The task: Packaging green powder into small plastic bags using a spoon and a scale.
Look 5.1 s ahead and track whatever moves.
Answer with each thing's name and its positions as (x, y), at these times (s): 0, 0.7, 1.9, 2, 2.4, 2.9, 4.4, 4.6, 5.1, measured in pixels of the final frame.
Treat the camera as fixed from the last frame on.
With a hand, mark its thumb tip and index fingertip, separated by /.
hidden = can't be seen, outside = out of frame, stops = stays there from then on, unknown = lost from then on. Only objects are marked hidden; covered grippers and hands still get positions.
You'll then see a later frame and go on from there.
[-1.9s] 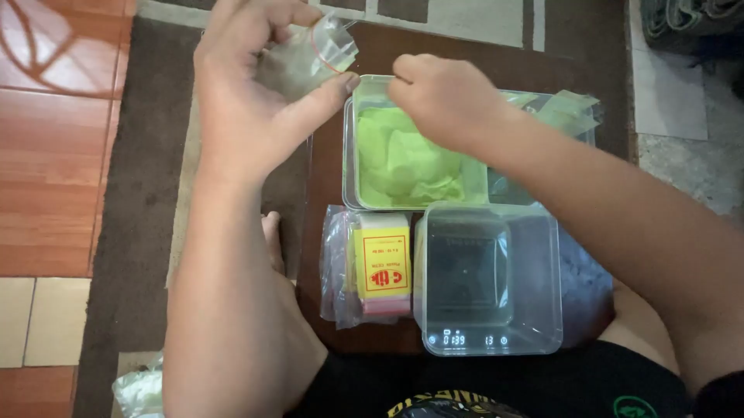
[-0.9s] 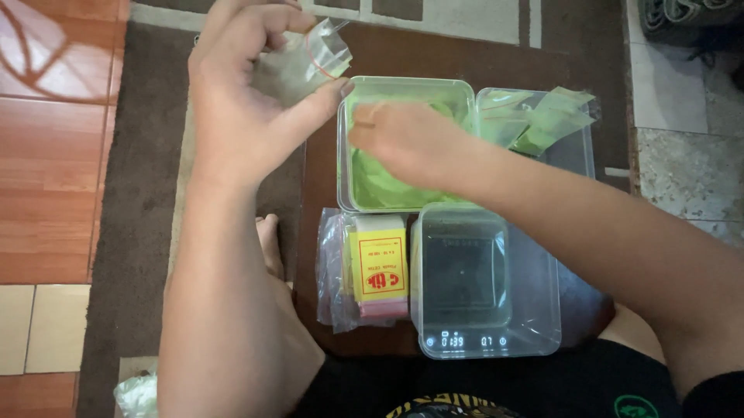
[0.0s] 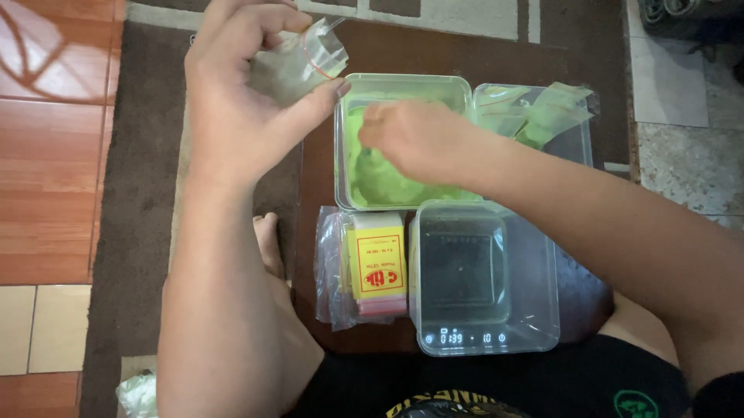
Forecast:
small clear zip bag: (298, 64) (300, 69) (303, 62) (304, 63) (310, 64) (321, 72) stops
green plastic spoon: (366, 149) (376, 131) (367, 145) (365, 146) (360, 151) (376, 178) (380, 143) (419, 146) (394, 162)
left hand: (336, 88)/(305, 30) (339, 94)/(307, 34) (340, 87)/(288, 52) (340, 87)/(291, 48) (346, 86)/(296, 56) (353, 102)/(323, 48) (349, 99)/(308, 59) (353, 95)/(302, 63) (351, 98)/(310, 56)
right hand: (383, 147)/(377, 146) (395, 126)/(388, 126) (387, 139)/(378, 138) (390, 116)/(384, 109) (380, 144)/(368, 136) (402, 166)/(391, 168) (399, 133)/(389, 127) (436, 136)/(433, 138) (405, 151)/(402, 150)

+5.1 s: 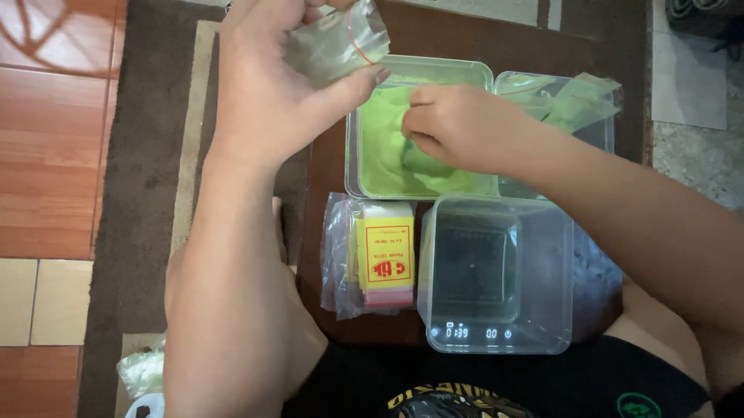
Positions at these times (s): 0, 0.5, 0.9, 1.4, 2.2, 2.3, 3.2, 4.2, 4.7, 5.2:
green plastic spoon: (408, 147) (399, 167) (388, 155) (448, 85) (452, 99) (450, 113) hidden hidden hidden (403, 155)
left hand: (371, 76)/(331, 27) (373, 74)/(321, 36) (371, 74)/(319, 34) (375, 75)/(321, 33) (370, 79)/(339, 11) (370, 80)/(334, 17) (367, 85)/(337, 14) (369, 80)/(327, 30) (367, 83)/(334, 17) (367, 82)/(338, 12)
right hand: (420, 136)/(417, 135) (417, 157)/(410, 156) (404, 142)/(408, 140) (471, 84)/(473, 81) (477, 101)/(477, 94) (477, 119)/(474, 111) (462, 127)/(469, 119) (454, 152)/(456, 148) (467, 161)/(470, 157) (424, 151)/(425, 148)

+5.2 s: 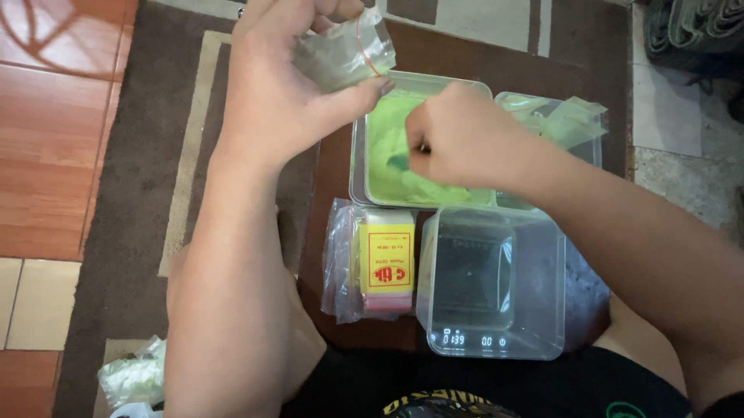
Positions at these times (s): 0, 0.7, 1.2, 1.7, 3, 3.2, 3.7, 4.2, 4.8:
small clear zip bag: (345, 53) (344, 52) (349, 49) (350, 49) (352, 46) (359, 58) (383, 87) (395, 101) (408, 114)
green plastic spoon: (403, 160) (440, 146) (442, 173) (456, 148) (432, 140) (433, 114) (442, 130) (466, 109) (460, 100)
left hand: (375, 88)/(351, 21) (376, 86)/(351, 19) (378, 85)/(332, 44) (379, 85)/(337, 42) (382, 84)/(334, 41) (382, 91)/(365, 26) (391, 119)/(383, 58) (402, 129)/(399, 78) (415, 144)/(409, 89)
right hand: (424, 157)/(424, 154) (463, 144)/(469, 141) (460, 159)/(460, 155) (484, 155)/(484, 156) (454, 134)/(455, 133) (451, 108)/(455, 104) (448, 129)/(443, 127) (475, 103)/(467, 107) (473, 94)/(464, 98)

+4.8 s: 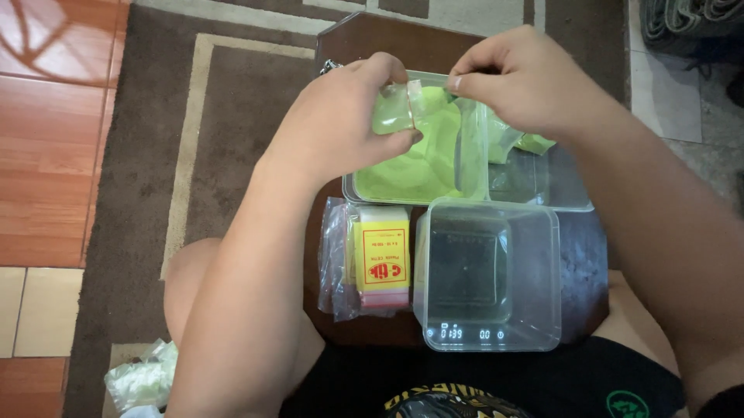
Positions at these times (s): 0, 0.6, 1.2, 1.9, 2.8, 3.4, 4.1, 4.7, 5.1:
small clear zip bag: (395, 108) (398, 95) (375, 54) (389, 90) (378, 100) (391, 111) (393, 74) (356, 75) (444, 101)
green plastic spoon: (449, 93) (420, 85) (453, 94) (449, 110) (449, 111) (449, 90) (485, 33) (451, 139) (454, 133)
left hand: (403, 139)/(395, 83) (412, 122)/(396, 74) (393, 77)/(388, 34) (395, 118)/(399, 67) (379, 125)/(383, 70) (392, 137)/(396, 89) (406, 100)/(404, 46) (324, 17)/(381, 8) (450, 110)/(474, 70)
right hand: (460, 86)/(453, 90) (438, 85)/(421, 75) (481, 84)/(471, 72) (446, 118)/(444, 112) (457, 106)/(451, 108) (463, 85)/(455, 88) (518, 28)/(519, 26) (457, 126)/(453, 103) (423, 212)/(422, 114)

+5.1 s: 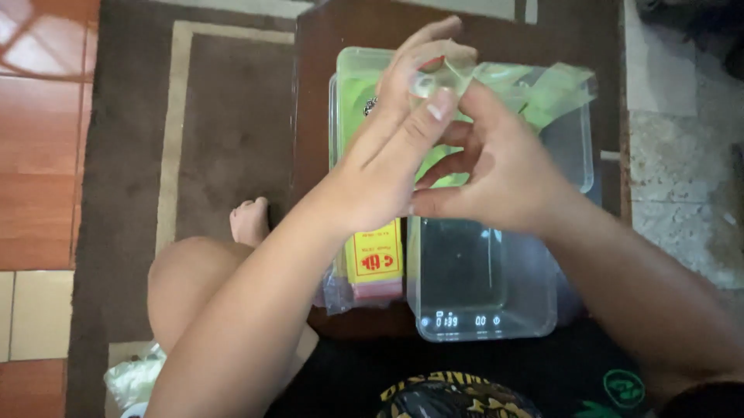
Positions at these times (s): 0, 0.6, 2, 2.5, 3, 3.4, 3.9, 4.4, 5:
small clear zip bag: (439, 88) (510, 157) (482, 198) stops
left hand: (443, 100)/(469, 55) (485, 151)/(498, 141) (378, 137)/(373, 94) (225, 176)/(210, 146) (219, 132)/(194, 103) (217, 93)/(197, 70) (272, 231)/(256, 200) (241, 142)/(225, 106) (221, 133)/(193, 97)
right hand: (420, 206)/(416, 103) (501, 216)/(489, 120) (657, 164)/(655, 132) unknown

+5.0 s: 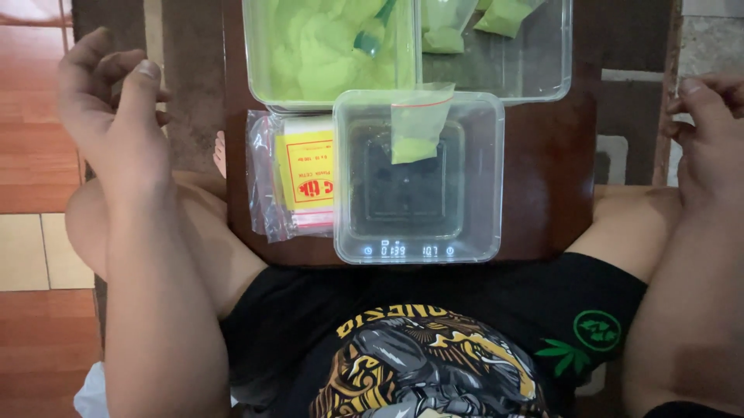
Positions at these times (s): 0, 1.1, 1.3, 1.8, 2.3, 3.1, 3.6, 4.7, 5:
small clear zip bag: (418, 125) (418, 125) (418, 125) (418, 125) (418, 125) (418, 125) (439, 143) (477, 178) (465, 163)
left hand: (141, 75)/(100, 37) (152, 80)/(107, 40) (154, 80)/(108, 39) (163, 84)/(143, 55) (309, 135)/(292, 94) (423, 121)/(429, 98) (412, 135)/(417, 129) (472, 218)/(467, 26) (467, 191)/(485, 104)
right hand: (694, 89)/(697, 85) (692, 94)/(691, 93) (692, 96)/(692, 95) (659, 106)/(683, 96) (644, 111)/(661, 86) (634, 121)/(661, 89) (668, 109)/(731, 62) (442, 206)/(438, 153) (442, 195)/(443, 136)

